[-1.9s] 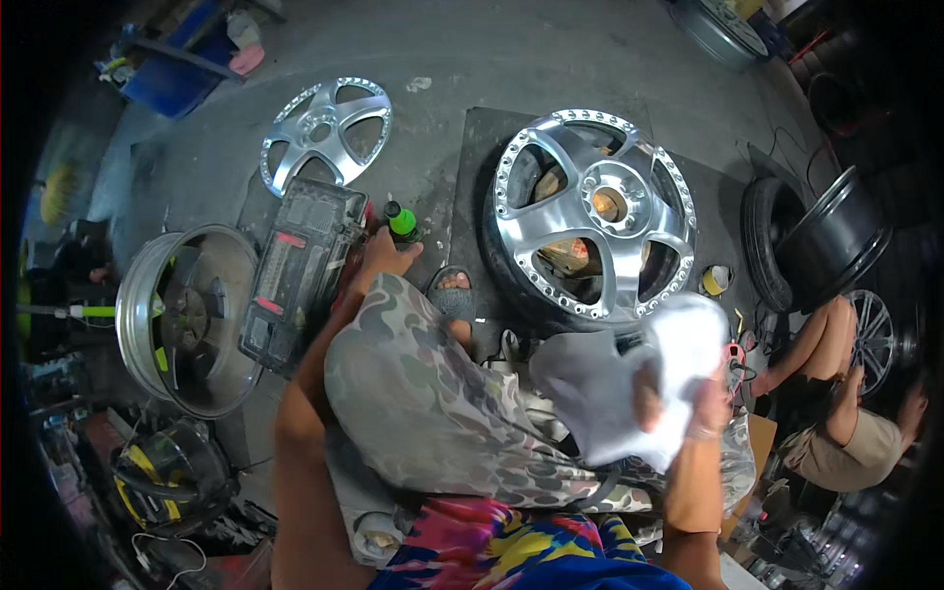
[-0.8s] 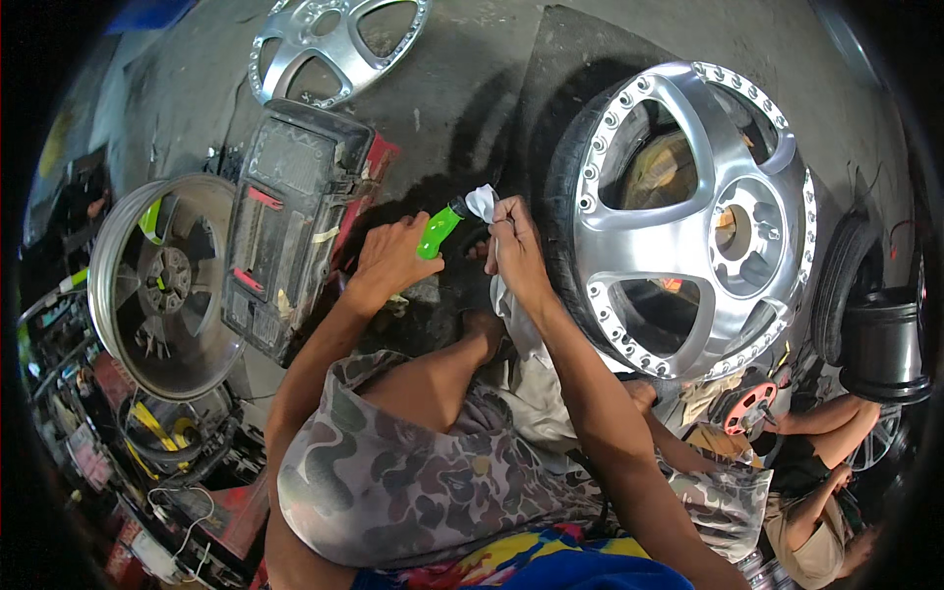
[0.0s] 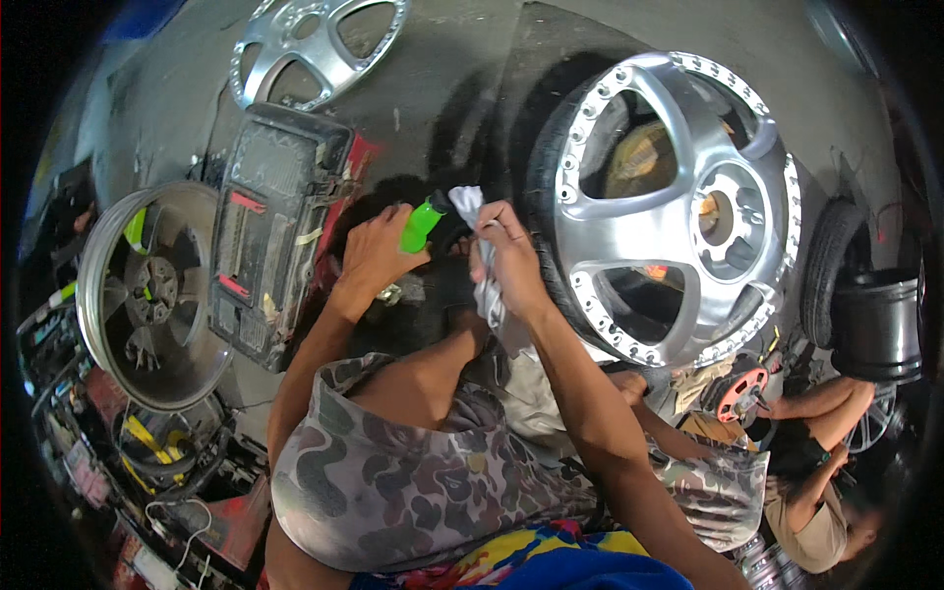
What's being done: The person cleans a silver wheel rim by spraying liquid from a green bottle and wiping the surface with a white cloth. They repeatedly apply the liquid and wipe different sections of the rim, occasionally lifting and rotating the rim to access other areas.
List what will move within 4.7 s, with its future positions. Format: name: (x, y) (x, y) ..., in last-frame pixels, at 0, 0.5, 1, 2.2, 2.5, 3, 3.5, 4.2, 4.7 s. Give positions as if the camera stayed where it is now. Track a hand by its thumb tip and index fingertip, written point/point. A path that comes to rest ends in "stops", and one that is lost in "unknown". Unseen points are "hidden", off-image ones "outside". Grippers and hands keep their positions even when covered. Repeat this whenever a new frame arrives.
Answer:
green bottle with black cap: (420, 226) (406, 170) (408, 170) (413, 166) (392, 169) (383, 199) stops
white cloth: (485, 265) (543, 336) (506, 306) (475, 249) (469, 244) (503, 352) outside outside (618, 411)
left hand: (424, 248)/(408, 214) (438, 170)/(412, 160) (438, 180)/(407, 154) (407, 299)/(396, 292) (413, 313)/(399, 303) (346, 328)/(323, 305) (603, 580)/(674, 544) outside (534, 569)/(539, 549)
right hand: (482, 227)/(480, 226) (555, 345)/(540, 332) (467, 260)/(475, 225) (390, 172)/(412, 137) (376, 183)/(395, 141) (504, 370)/(491, 339) unknown

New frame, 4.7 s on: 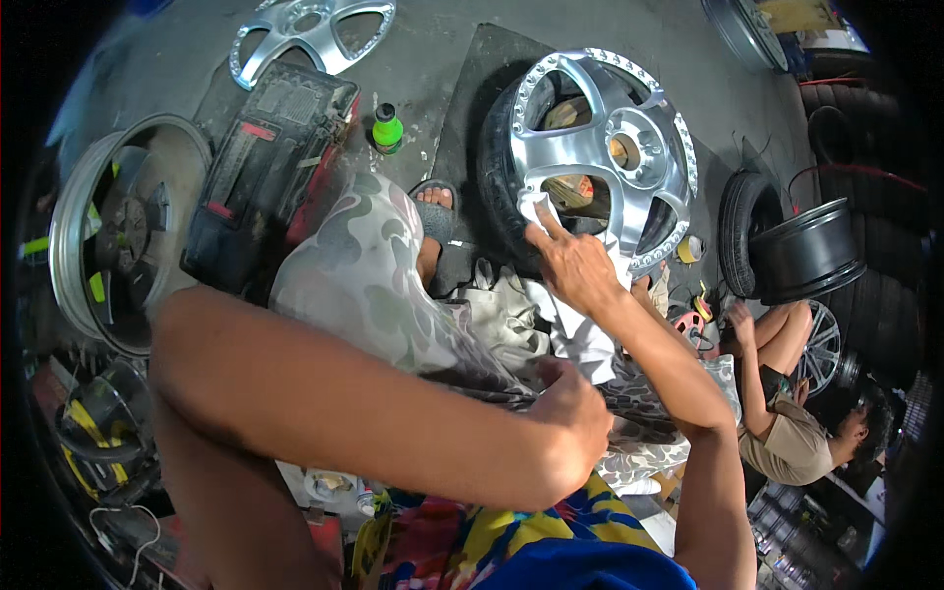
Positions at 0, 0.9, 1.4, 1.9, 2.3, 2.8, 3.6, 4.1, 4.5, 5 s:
white cloth: (578, 302) (573, 247) (587, 251) (576, 240) (584, 246) (577, 243) (543, 300) (536, 316) (524, 299) (515, 288)
left hand: (550, 448)/(546, 428) (579, 456)/(581, 411) (578, 458)/(574, 415) (584, 461)/(582, 421) (581, 459)/(577, 418) (579, 459)/(576, 419) (545, 446)/(539, 409) (520, 400)/(524, 374) (543, 403)/(538, 384) (531, 433)/(524, 405)
right hand: (549, 260)/(538, 235) (564, 207)/(550, 194) (572, 211)/(557, 201) (574, 197)/(557, 184) (572, 204)/(554, 193) (568, 203)/(550, 192) (520, 296)/(517, 274) (510, 297)/(511, 276) (505, 257)/(501, 220) (510, 249)/(511, 218)

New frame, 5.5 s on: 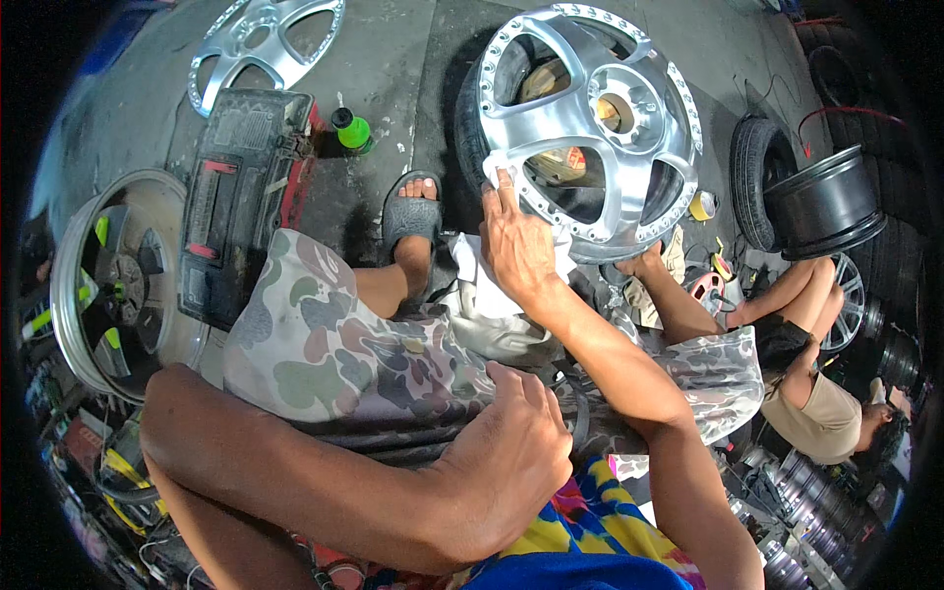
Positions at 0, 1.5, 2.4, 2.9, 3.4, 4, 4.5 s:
white cloth: (501, 265) (536, 142) (554, 109) (558, 80) (628, 220) (594, 73) (710, 216)
left hand: (518, 460)/(510, 421) (578, 471)/(560, 425) (574, 478)/(568, 433) (567, 493)/(563, 442) (575, 503)/(571, 457) (549, 461)/(539, 420) (537, 450)/(513, 392)
right hand: (493, 227)/(495, 196) (510, 87)/(503, 81) (513, 89)/(501, 81) (523, 49)/(519, 47) (610, 255)/(599, 244) (577, 18)/(576, 15) (710, 198)/(698, 198)

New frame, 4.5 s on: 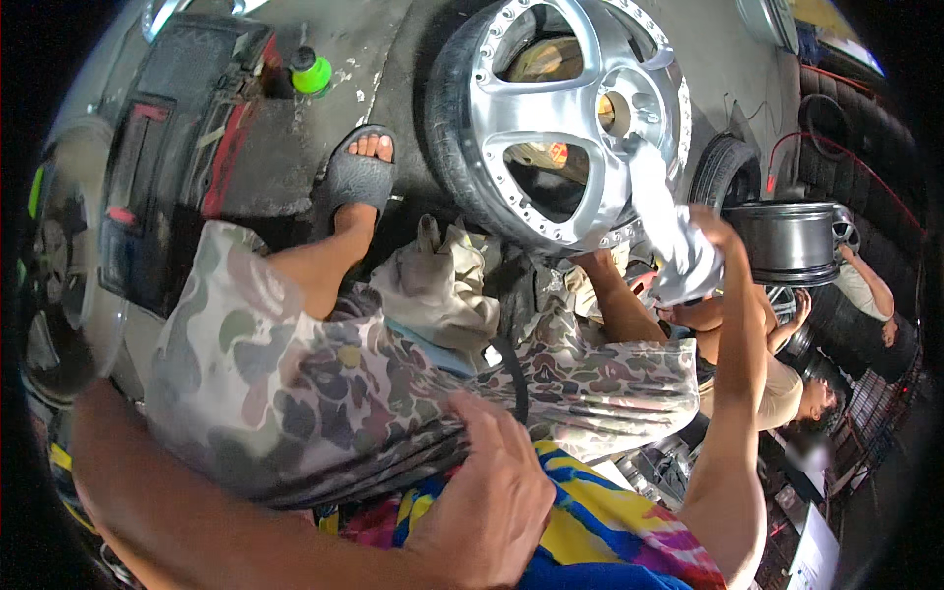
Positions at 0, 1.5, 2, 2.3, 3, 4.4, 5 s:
white cloth: (673, 236) (557, 315) (508, 272) (509, 262) (518, 260) (507, 259) (506, 260)
silver five-spoke wheel rim: (581, 118) (583, 108) (583, 118) (591, 135) (596, 137) stops
left hand: (493, 479)/(472, 421) (467, 5)/outside (505, 22)/(481, 30) (472, 60)/(484, 95) (474, 113)/(507, 119) (495, 78)/(510, 99) (489, 79)/(512, 97)
right hand: (678, 220)/(665, 214) (606, 283)/(604, 286) (567, 295)/(570, 281) (585, 267)/(578, 241) (566, 278)/(550, 267) (549, 272)/(537, 262) (544, 272)/(535, 261)

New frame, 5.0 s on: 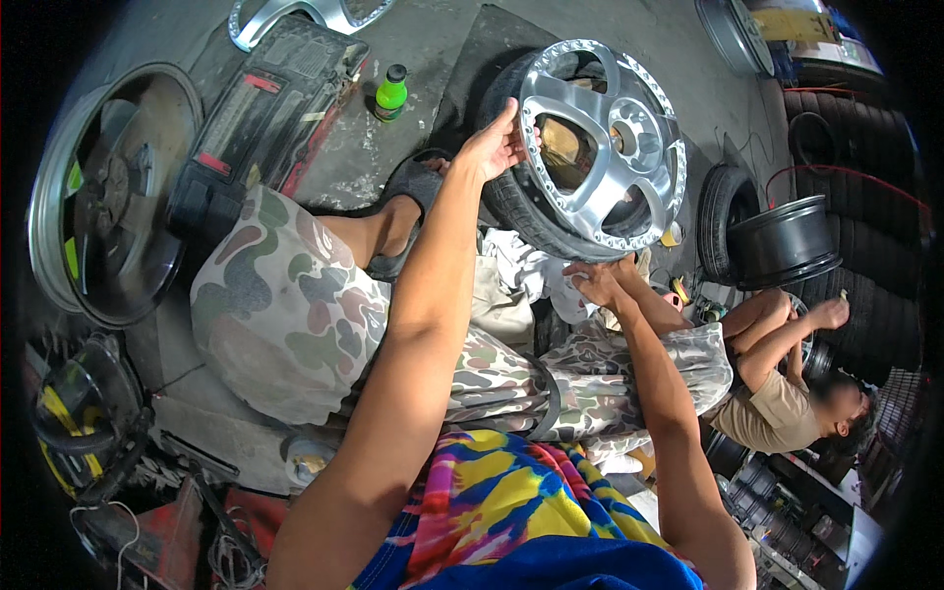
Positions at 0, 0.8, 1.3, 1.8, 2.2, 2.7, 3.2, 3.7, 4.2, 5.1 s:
white cloth: (538, 273) (535, 271) (538, 274) (532, 271) (532, 271) (530, 266) (528, 268) (507, 262) (517, 265) (533, 271)
left hand: (515, 108)/(533, 124) (518, 110)/(514, 115) (512, 110)/(514, 124) (512, 110)/(515, 115) (510, 109)/(512, 114) (486, 148)/(488, 151) (467, 232)/(462, 234) (536, 117)/(521, 113) (314, 327)/(312, 310) (331, 287)/(309, 261)
right hand: (574, 279)/(565, 272) (571, 280)/(564, 275) (569, 278)/(563, 270) (571, 282)/(564, 272) (569, 279)/(562, 273) (568, 272)/(562, 264) (524, 299)/(518, 288) (540, 290)/(539, 281) (544, 301)/(544, 290) (517, 286)/(514, 277)

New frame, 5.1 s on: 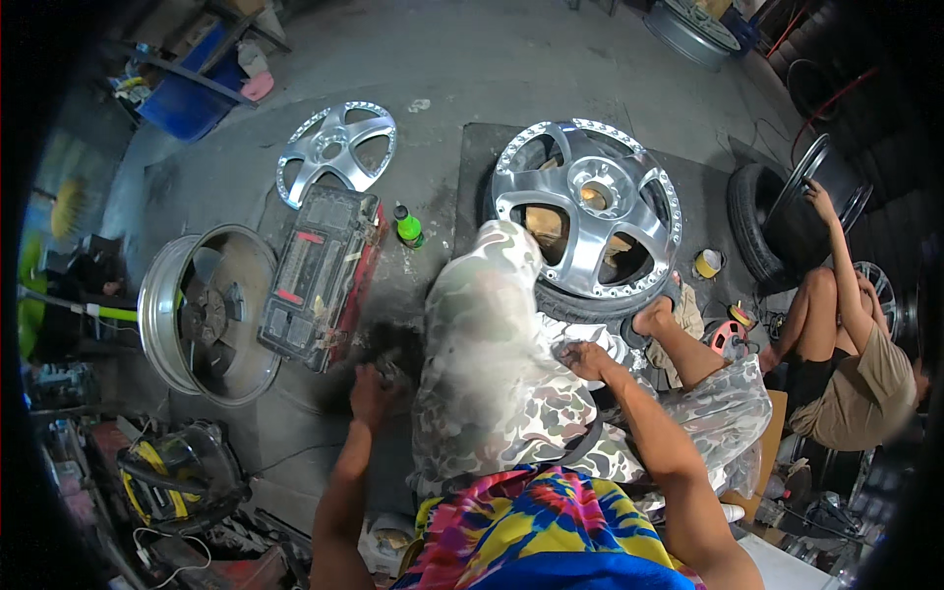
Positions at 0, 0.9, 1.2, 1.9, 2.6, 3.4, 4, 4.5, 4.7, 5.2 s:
green bottle with black cap: (407, 227) (407, 227) (407, 227) (407, 227) (407, 227) (428, 240) (433, 257) (434, 259) (433, 260) (424, 256)
white cloth: (578, 345) (564, 329) (528, 335) (503, 293) (565, 299) (507, 312) (501, 317) (502, 317) (502, 318) (506, 323)
left hand: (400, 388)/(379, 369) (372, 356)/(374, 343) (457, 298)/(477, 296) (479, 231)/(489, 248) (445, 263)/(441, 266) (437, 259)/(423, 236) (428, 283)/(425, 256) (424, 288)/(421, 259) (422, 288)/(421, 261) (435, 275)/(419, 253)
right hand: (565, 362)/(563, 355) (518, 324)/(510, 320) (468, 334)/(463, 338) (516, 277)/(506, 273) (608, 289)/(583, 236) (509, 270)/(503, 269) (491, 269)/(487, 267) (492, 273)/(489, 268) (492, 274)/(489, 269) (476, 295)/(472, 294)

